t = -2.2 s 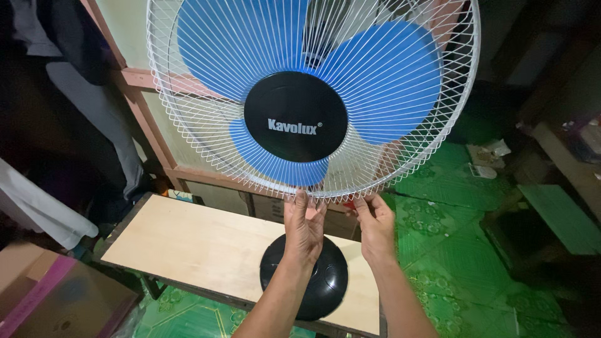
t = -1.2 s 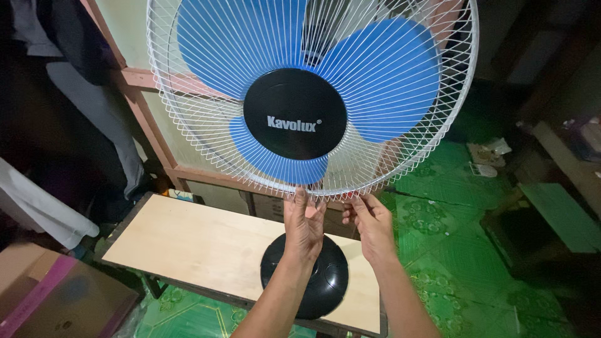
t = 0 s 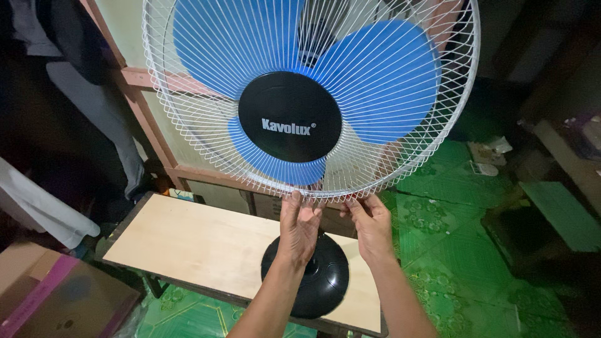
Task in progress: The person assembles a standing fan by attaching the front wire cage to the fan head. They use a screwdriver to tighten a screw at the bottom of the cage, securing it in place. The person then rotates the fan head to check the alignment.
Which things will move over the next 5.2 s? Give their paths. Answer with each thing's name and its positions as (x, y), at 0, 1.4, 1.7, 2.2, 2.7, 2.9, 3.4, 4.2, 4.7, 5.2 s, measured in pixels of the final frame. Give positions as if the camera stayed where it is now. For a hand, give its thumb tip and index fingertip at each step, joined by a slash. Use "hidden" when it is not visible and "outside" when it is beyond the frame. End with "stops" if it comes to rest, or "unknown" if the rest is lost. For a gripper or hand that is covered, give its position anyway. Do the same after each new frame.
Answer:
standing fan with white wire cage and blue blades: (290, 117) (290, 117) (290, 116) (291, 115) (290, 116) (293, 116) (295, 116) (303, 115) (305, 117) (309, 119)
small red-handled screwdriver: (350, 205) (353, 204) (354, 204) (357, 204) (359, 214) (354, 222) (349, 221) (356, 209) stops
left hand: (297, 193)/(296, 176) (291, 192)/(294, 174) (293, 192)/(293, 175) (293, 191)/(293, 175) (293, 190)/(294, 175) (291, 191)/(294, 174) (290, 190)/(294, 177) (301, 192)/(295, 189) (302, 195)/(302, 193) (305, 199)/(303, 197)
right hand: (350, 200)/(350, 192) (347, 203)/(351, 189) (347, 207)/(352, 191) (358, 205)/(362, 194) (368, 204)/(366, 196) (358, 201)/(358, 196) (349, 198)/(352, 192) (342, 202)/(351, 190) (341, 201)/(346, 190) (342, 199)/(346, 192)

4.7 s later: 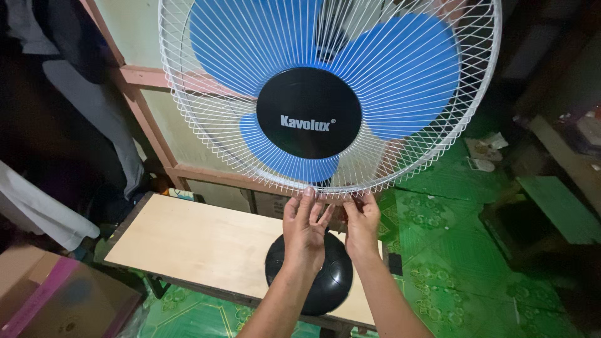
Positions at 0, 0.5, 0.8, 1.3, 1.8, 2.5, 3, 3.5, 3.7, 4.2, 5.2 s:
left hand: (308, 191)/(306, 190) (310, 195)/(307, 193) (320, 219)/(321, 212) (337, 229)/(337, 225) (336, 226)/(334, 222) (316, 217)/(315, 208) (308, 200)/(307, 197) (294, 196)/(302, 188) (295, 190)/(295, 181) (278, 176)/(270, 165) (272, 175)/(264, 160)

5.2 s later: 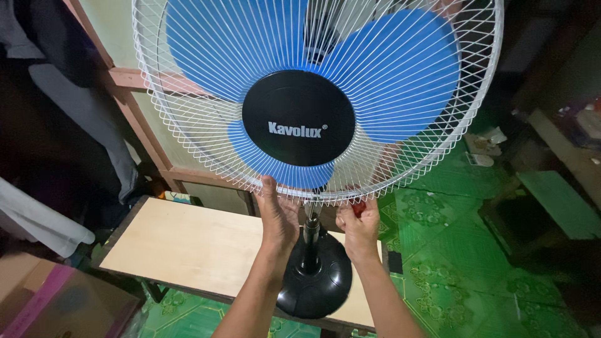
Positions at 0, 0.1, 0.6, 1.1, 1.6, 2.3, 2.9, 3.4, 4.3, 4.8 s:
small red-handled screwdriver: (358, 208) (358, 208) (360, 208) (373, 207) stops
left hand: (267, 184)/(259, 167) (267, 184)/(259, 168) (266, 182)/(259, 168) (267, 182)/(262, 167) (265, 181)/(261, 169) (259, 187)/(259, 171) (227, 186)/(236, 159) (231, 184)/(235, 167) (233, 187)/(237, 164) (246, 193)/(270, 178)
right hand: (341, 203)/(351, 190) (341, 203)/(351, 189) (342, 203)/(351, 191) (359, 201)/(363, 196) (359, 197)/(364, 185) (360, 195)/(371, 180) (361, 195)/(366, 186) (358, 199)/(363, 187) (363, 199)/(374, 189) (357, 196)/(362, 189)

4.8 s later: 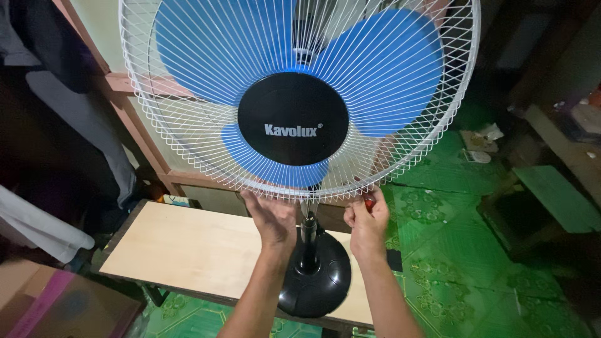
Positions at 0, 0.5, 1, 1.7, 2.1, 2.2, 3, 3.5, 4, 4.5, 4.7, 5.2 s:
standing fan with white wire cage and blue blades: (293, 119) (295, 121) (292, 121) (285, 122) (284, 121) (284, 120) (302, 123) (308, 123) (312, 122) (320, 118) stops
small red-handled screwdriver: (369, 203) (343, 207) (345, 207) (370, 204) (351, 205) (351, 206) (356, 206) (355, 206) (354, 208) (349, 216) (340, 225) (302, 243)
left hand: (243, 193)/(268, 178) (281, 195)/(293, 177) (277, 193)/(297, 179) (276, 195)/(296, 175) (283, 196)/(300, 179) (280, 198)/(300, 180) (245, 191)/(249, 180) (219, 177)/(229, 163) (218, 176)/(227, 166) stops
right hand: (353, 194)/(357, 187) (325, 202)/(336, 188) (324, 200)/(335, 190) (352, 195)/(359, 188) (332, 198)/(342, 187) (333, 198)/(343, 187) (339, 200)/(346, 192) (340, 199)/(347, 193) (339, 198)/(346, 193) (334, 205)/(341, 202) (326, 213)/(330, 213) (286, 236)/(285, 236)

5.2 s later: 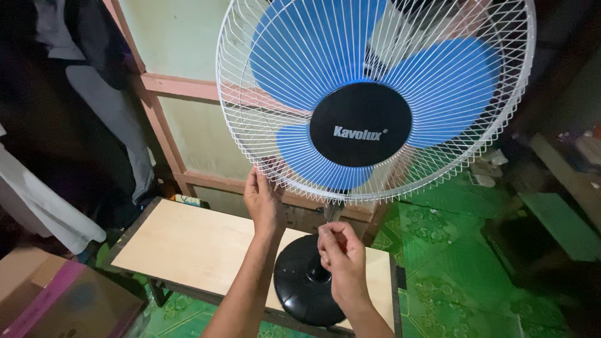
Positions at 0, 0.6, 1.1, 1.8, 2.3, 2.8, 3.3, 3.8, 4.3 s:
standing fan with white wire cage and blue blades: (361, 124) (352, 122) (369, 127) (377, 132) (376, 134) (372, 132) (366, 132) (369, 133) (372, 135)
small red-handled screwdriver: (340, 240) (327, 218) (323, 208) (295, 199) (293, 187) (290, 174) hidden hidden hidden
left hand: (258, 170)/(266, 162) (249, 169)/(256, 158) (241, 157)/(248, 145) (237, 134)/(249, 121) (237, 131)/(256, 118) (234, 130)/(250, 127) stops
right hand: (325, 232)/(323, 233) (307, 215)/(305, 215) (298, 203)/(300, 194) (274, 190)/(292, 165) (269, 183)/(276, 150) (260, 174)/(268, 138) (262, 153)/(264, 136) (262, 142)/(267, 137) (264, 144)/(270, 139)

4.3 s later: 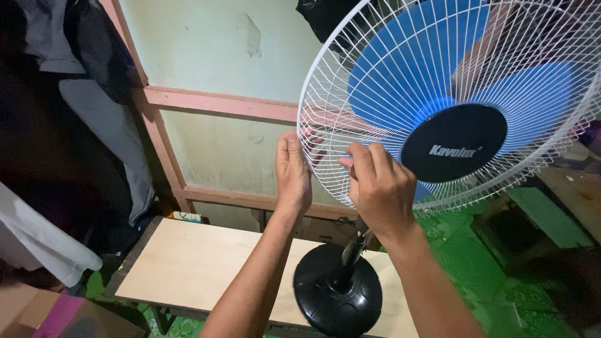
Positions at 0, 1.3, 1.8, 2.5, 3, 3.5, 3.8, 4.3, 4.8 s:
small red-handled screwdriver: hidden hidden hidden hidden hidden (398, 70) outside outside (362, 2)
left hand: (289, 138)/(304, 135) (293, 118)/(303, 110) (294, 115)/(303, 109) (295, 103)/(305, 107) stops
right hand: (342, 156)/(352, 151) (341, 157)/(350, 154) (342, 156)/(351, 153) (341, 159)/(351, 154) (344, 164)/(353, 151) (367, 61)/(379, 49) (360, 8)/outside (367, 17)/(363, 4) (365, 16)/(365, 9)

